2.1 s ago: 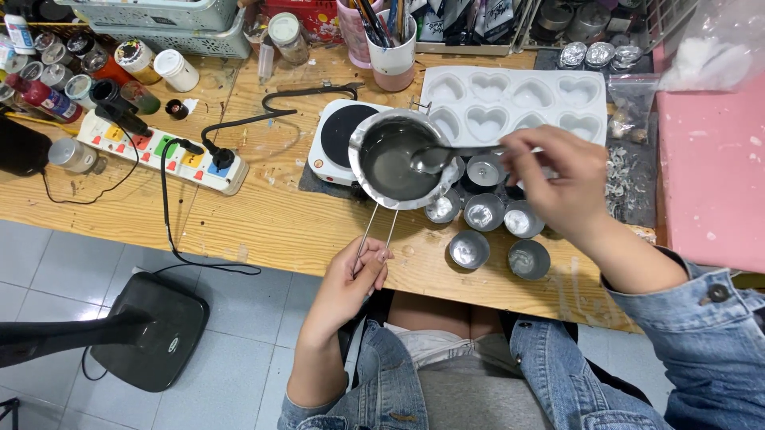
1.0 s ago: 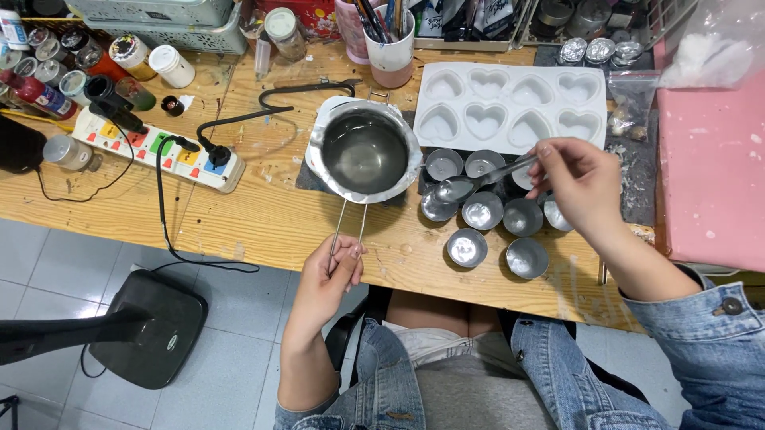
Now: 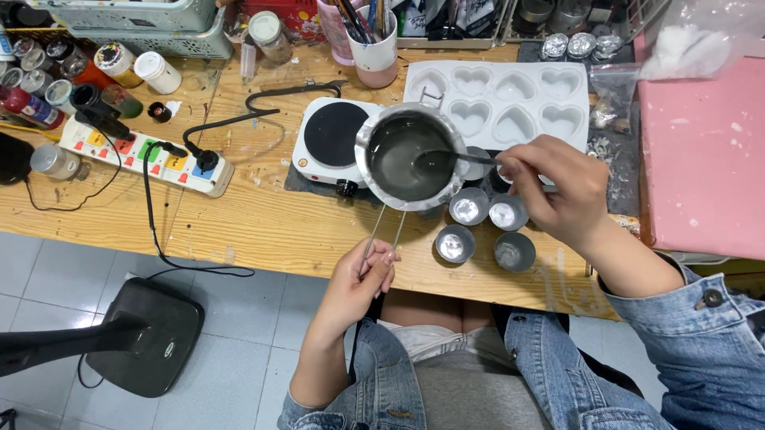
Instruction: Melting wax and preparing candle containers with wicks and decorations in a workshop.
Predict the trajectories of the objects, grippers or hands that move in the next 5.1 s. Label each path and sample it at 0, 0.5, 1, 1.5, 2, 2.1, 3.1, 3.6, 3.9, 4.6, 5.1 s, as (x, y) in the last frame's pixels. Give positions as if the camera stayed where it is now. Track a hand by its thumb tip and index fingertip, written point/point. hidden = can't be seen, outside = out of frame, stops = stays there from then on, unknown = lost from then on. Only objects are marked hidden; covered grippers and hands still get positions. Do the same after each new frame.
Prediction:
steel melting pot with wire handle: (411, 158) (432, 160) (398, 153) (391, 153) (415, 161) (436, 163) (451, 164) (448, 167) (464, 170) (510, 170) (489, 159)
metal spoon: (460, 158) (484, 169) (523, 179) (512, 191) (531, 147) (502, 159) (570, 188) (574, 198) (605, 178) (560, 188) (620, 189)
left hand: (390, 257)/(396, 259) (408, 259)/(414, 261) (385, 251)/(391, 254) (379, 251)/(385, 255) (397, 259)/(403, 261) (410, 262)/(416, 264) (427, 258)/(431, 261) (424, 260)/(428, 263) (434, 262)/(438, 265) (469, 263)/(471, 266) (456, 253)/(459, 255)
right hand: (512, 154)/(507, 153) (555, 132)/(541, 137) (596, 143)/(582, 147) (560, 195)/(552, 190) (613, 138)/(599, 140) (574, 151)/(567, 154) (655, 157)/(639, 160) (634, 199)/(622, 197) (686, 177)/(672, 176) (642, 161)/(626, 165) (713, 170)/(694, 171)

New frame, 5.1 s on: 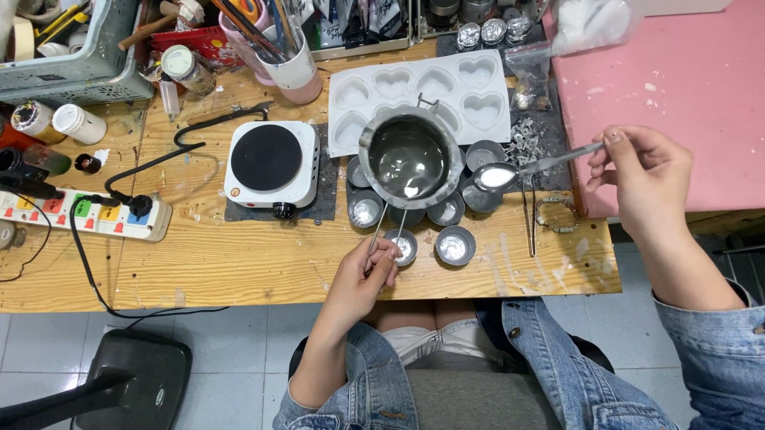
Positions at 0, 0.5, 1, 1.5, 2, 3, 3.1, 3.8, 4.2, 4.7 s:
steel melting pot with wire handle: (410, 158) (410, 161) (410, 167) (380, 184) (345, 199) (330, 196) (334, 195) (409, 196) (402, 194) (380, 186)
metal spoon: (538, 165) (533, 177) (516, 150) (434, 191) (440, 197) (428, 234) (431, 234) (458, 202) (478, 199) (508, 216)
left hand: (394, 254)/(399, 256) (392, 256)/(396, 259) (390, 262)/(393, 265) (369, 279)/(373, 283) (344, 292)/(348, 293) (332, 291)/(337, 292) (334, 291)/(340, 290) (385, 291)/(388, 290) (381, 290)/(384, 292) (367, 280)/(371, 282)
right hand: (612, 133)/(598, 137) (586, 175)/(578, 176) (598, 142)/(584, 144) (483, 157)/(473, 161) (492, 157)/(481, 163) (465, 254)/(456, 245) (481, 242)/(473, 237) (509, 180)/(498, 181) (542, 165)/(529, 168) (571, 188)/(558, 190)

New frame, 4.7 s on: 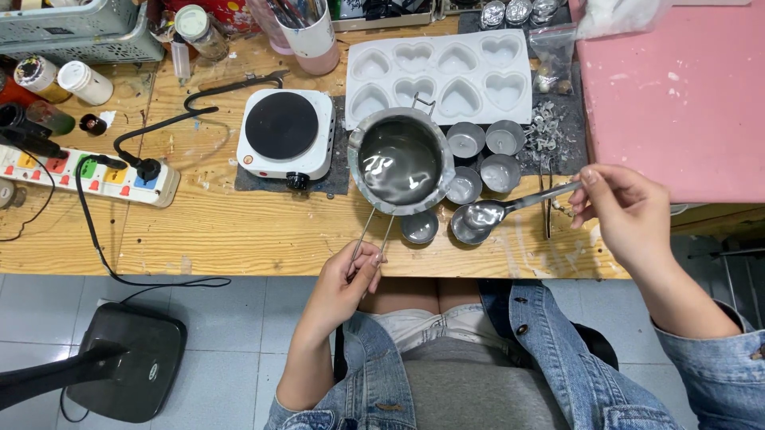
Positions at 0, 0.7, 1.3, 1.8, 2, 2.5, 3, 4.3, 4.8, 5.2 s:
steel melting pot with wire handle: (400, 161) (388, 156) (307, 132) (263, 123) stops
metal spoon: (524, 202) (531, 183) (355, 125) (297, 134) stops
small candle wick with metal tab: hidden hidden hidden hidden hidden hidden hidden (561, 133) (517, 164) (502, 179)
left hand: (378, 258)/(382, 261) (363, 254)/(371, 257) (309, 233)/(318, 237) (269, 208)/(280, 214) (263, 204)/(275, 208) (252, 198)/(269, 196) (223, 221)/(174, 211) (535, 156)/(546, 126) (506, 174)/(515, 157) (484, 183)/(490, 178)
right hand: (591, 175)/(577, 178) (609, 173)/(595, 177) (414, 136)/(384, 124) (343, 157)/(314, 123) (409, 136)/(390, 108) (599, 128)/(599, 120) (569, 150)/(564, 134) (567, 140)/(567, 135) (526, 168)/(525, 156) (515, 179)/(510, 175)

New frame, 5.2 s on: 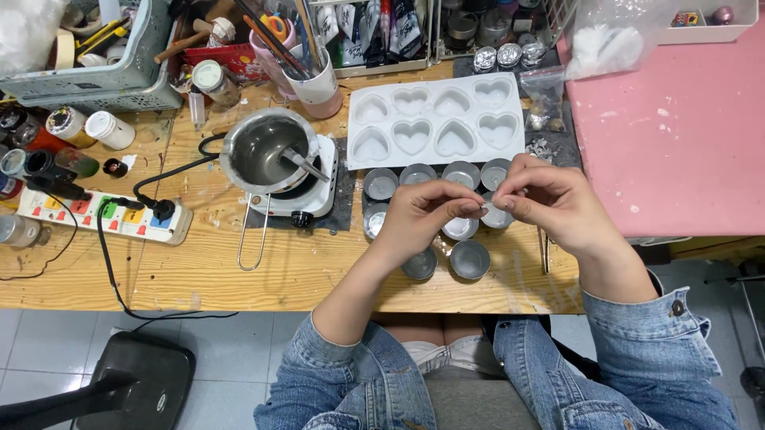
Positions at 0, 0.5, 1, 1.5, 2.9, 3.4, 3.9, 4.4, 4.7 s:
small candle wick with metal tab: (488, 204) (483, 225) (482, 262) (437, 275) (370, 224) (371, 223) stops
left hand: (471, 208)/(478, 203) (468, 214)/(479, 217) (466, 270)/(467, 253) (438, 289)/(438, 269) (349, 240)/(352, 230) (350, 239)/(354, 231) (351, 238)/(350, 232) (500, 175)/(497, 170) (517, 160)/(525, 160)
right hand: (501, 204)/(497, 200) (501, 228)/(496, 223) (496, 261)/(493, 251) (465, 274)/(449, 266) (387, 224)/(380, 222) (387, 222)/(380, 221) (411, 196)/(413, 186) (559, 158)/(566, 151) (544, 174)/(545, 161)

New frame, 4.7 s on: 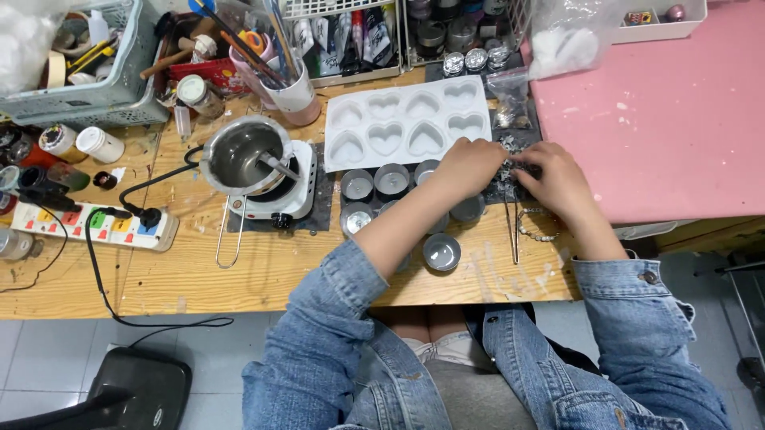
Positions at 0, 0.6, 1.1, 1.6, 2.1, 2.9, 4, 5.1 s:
small candle wick with metal tab: hidden hidden hidden (511, 171) (476, 224) (443, 232) (407, 221) (395, 222)
left hand: (490, 162)/(499, 162) (495, 169)/(492, 173) (495, 170)/(493, 175) (523, 168)/(515, 167) (465, 224)/(470, 213) (435, 234)/(434, 224) (393, 223)/(397, 205) (360, 228)/(362, 211)
right hand: (516, 174)/(516, 162) (512, 187)/(515, 177) (516, 190)/(516, 179) (522, 183)/(517, 172) (483, 233)/(480, 221) (460, 236)/(456, 217) (420, 222)/(421, 212) (406, 228)/(403, 220)

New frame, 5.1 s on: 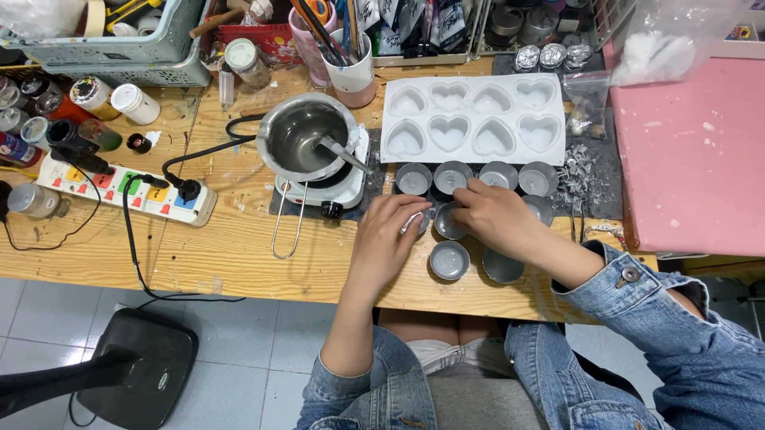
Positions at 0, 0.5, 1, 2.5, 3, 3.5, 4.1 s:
small candle wick with metal tab: hidden hidden hidden (570, 197) (546, 210) (521, 214) (489, 222)
left hand: (421, 223)/(425, 205) (522, 199)/(530, 181) (556, 173)/(554, 174) (557, 206)/(562, 193) (534, 216)/(540, 205) (508, 215)/(509, 185) (454, 207)/(456, 193)
right hand: (464, 228)/(460, 218) (618, 166)/(627, 153) (572, 190)/(581, 174) (577, 202)/(581, 192) (561, 215)/(562, 205) (535, 219)/(535, 209) (503, 229)/(494, 219)

